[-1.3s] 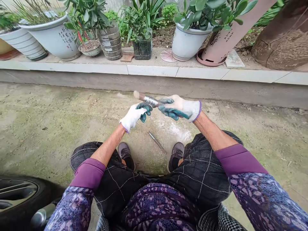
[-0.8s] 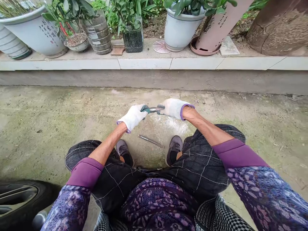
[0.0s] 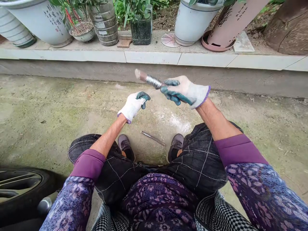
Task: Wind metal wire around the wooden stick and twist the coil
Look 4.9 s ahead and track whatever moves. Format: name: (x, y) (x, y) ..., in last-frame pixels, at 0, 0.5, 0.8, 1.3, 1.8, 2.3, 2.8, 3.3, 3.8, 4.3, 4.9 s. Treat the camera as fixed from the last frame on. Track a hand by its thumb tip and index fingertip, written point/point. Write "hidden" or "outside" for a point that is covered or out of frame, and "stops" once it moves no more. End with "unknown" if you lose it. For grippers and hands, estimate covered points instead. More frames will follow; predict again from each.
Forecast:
wooden stick with thick wire coil: (157, 83) (162, 109) (156, 93) (157, 97) (161, 116) (157, 98) (160, 108) (163, 104) (155, 93) (160, 100) (177, 73)
thin stick with small wire wrap: (153, 138) (158, 134) (155, 137) (156, 136) (156, 136) (157, 135) (157, 135) (157, 135) (158, 136) (156, 136) (167, 138)
left hand: (147, 99)/(150, 100) (150, 108)/(153, 108) (152, 103)/(153, 104) (150, 102)/(150, 103) (152, 115)/(154, 115) (154, 105)/(155, 105) (153, 109)/(153, 108) (154, 111)/(156, 110) (151, 102)/(152, 101) (156, 106)/(156, 105) (178, 81)/(175, 83)
right hand: (158, 89)/(161, 91) (166, 113)/(167, 112) (159, 98)/(160, 95) (157, 102)/(157, 101) (165, 116)/(163, 114) (161, 102)/(161, 100) (164, 114)/(163, 113) (167, 109)/(167, 106) (156, 100)/(157, 98) (161, 102)/(162, 107) (185, 83)/(183, 77)

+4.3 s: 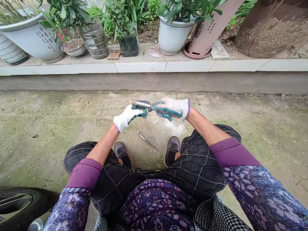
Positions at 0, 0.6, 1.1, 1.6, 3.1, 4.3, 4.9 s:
wooden stick with thick wire coil: (149, 107) (161, 82) (185, 84) (175, 106) (163, 105) hidden (155, 87)
thin stick with small wire wrap: (148, 141) (156, 143) (156, 123) (151, 123) (137, 123) (136, 123) (137, 129)
left hand: (146, 113)/(146, 112) (162, 89)/(160, 91) (175, 95)/(177, 97) (167, 108)/(168, 109) (153, 104)/(155, 103) (151, 104)/(153, 103) (150, 101)/(151, 100)
right hand: (150, 108)/(152, 113) (169, 90)/(167, 85) (185, 90)/(182, 94) (178, 111)/(179, 111) (166, 108)/(168, 108) unknown

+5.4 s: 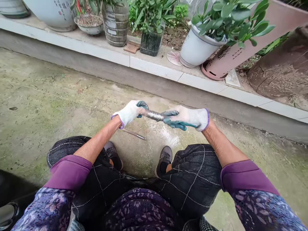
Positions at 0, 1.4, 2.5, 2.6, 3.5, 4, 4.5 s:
wooden stick with thick wire coil: (159, 117) (163, 111) (163, 96) (168, 99) (161, 117) (160, 107) (160, 107)
thin stick with small wire wrap: (134, 134) (139, 132) (142, 136) (142, 136) (139, 136) (135, 140) (125, 125)
left hand: (147, 113)/(148, 112) (155, 115)/(156, 115) (160, 108)/(160, 109) (159, 109)/(160, 110) (156, 119)/(156, 119) (158, 114)/(157, 114) (158, 112)/(157, 111)
right hand: (163, 124)/(160, 124) (166, 116)/(160, 121) (167, 104)/(166, 102) (167, 102)/(167, 104) (163, 123)/(168, 121) (162, 113)/(163, 114) (161, 113)/(161, 112)

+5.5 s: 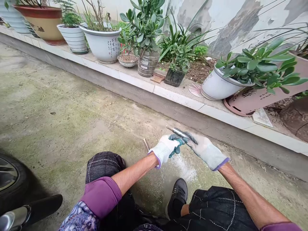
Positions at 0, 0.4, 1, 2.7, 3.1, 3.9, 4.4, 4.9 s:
wooden stick with thick wire coil: (181, 133) (182, 131) (196, 143) (194, 154) (189, 136) (191, 145) (185, 140) (185, 139)
thin stick with small wire wrap: (146, 146) (145, 149) (164, 163) (162, 161) (166, 163) (152, 164) (160, 165) (160, 165)
left hand: (182, 141)/(186, 144) (182, 145)/(184, 147) (183, 147)/(183, 148) (184, 153)/(185, 153) (183, 144)/(183, 145) (184, 148)/(183, 147) (182, 144)/(182, 140) (185, 143)/(183, 141)
right hand: (187, 140)/(183, 136) (187, 138)/(184, 135) (199, 148)/(193, 149) (195, 159)/(197, 159) (191, 142)/(190, 143) (191, 146)/(186, 146) (185, 144)/(183, 142) (185, 146)/(182, 145)

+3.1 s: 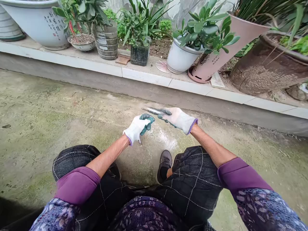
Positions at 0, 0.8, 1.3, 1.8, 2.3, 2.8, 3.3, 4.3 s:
wooden stick with thick wire coil: (157, 112) (157, 119) (153, 117) (154, 115) (155, 111) (158, 112) (160, 123) (159, 123)
thin stick with small wire wrap: (140, 142) (127, 146) (135, 145) (135, 145) (134, 146) (135, 138) (137, 139) (142, 142)
right hand: (159, 117)/(160, 118) (156, 120)/(155, 121) (153, 119)/(153, 119) (154, 121)/(153, 121) (159, 118)/(156, 114) (159, 117)/(159, 118) (163, 126)/(164, 126) (162, 126)/(162, 125)

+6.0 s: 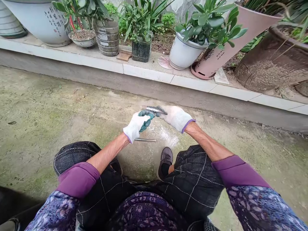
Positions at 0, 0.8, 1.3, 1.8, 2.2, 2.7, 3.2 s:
wooden stick with thick wire coil: (155, 110) (160, 129) (158, 110) (155, 110) (153, 110) (156, 129) (154, 109)
thin stick with small wire wrap: (145, 140) (141, 144) (146, 142) (140, 144) (141, 145) (138, 146) (139, 146)
left hand: (154, 116)/(153, 117) (152, 125)/(154, 125) (157, 117)/(156, 117) (154, 116)/(153, 110) (154, 113)/(151, 113) (150, 125)/(149, 125) (154, 117)/(153, 118)
right hand: (159, 115)/(158, 112) (164, 134)/(163, 135) (161, 114)/(161, 113) (156, 114)/(155, 115) (155, 116)/(154, 113) (159, 135)/(157, 134) (158, 115)/(159, 115)

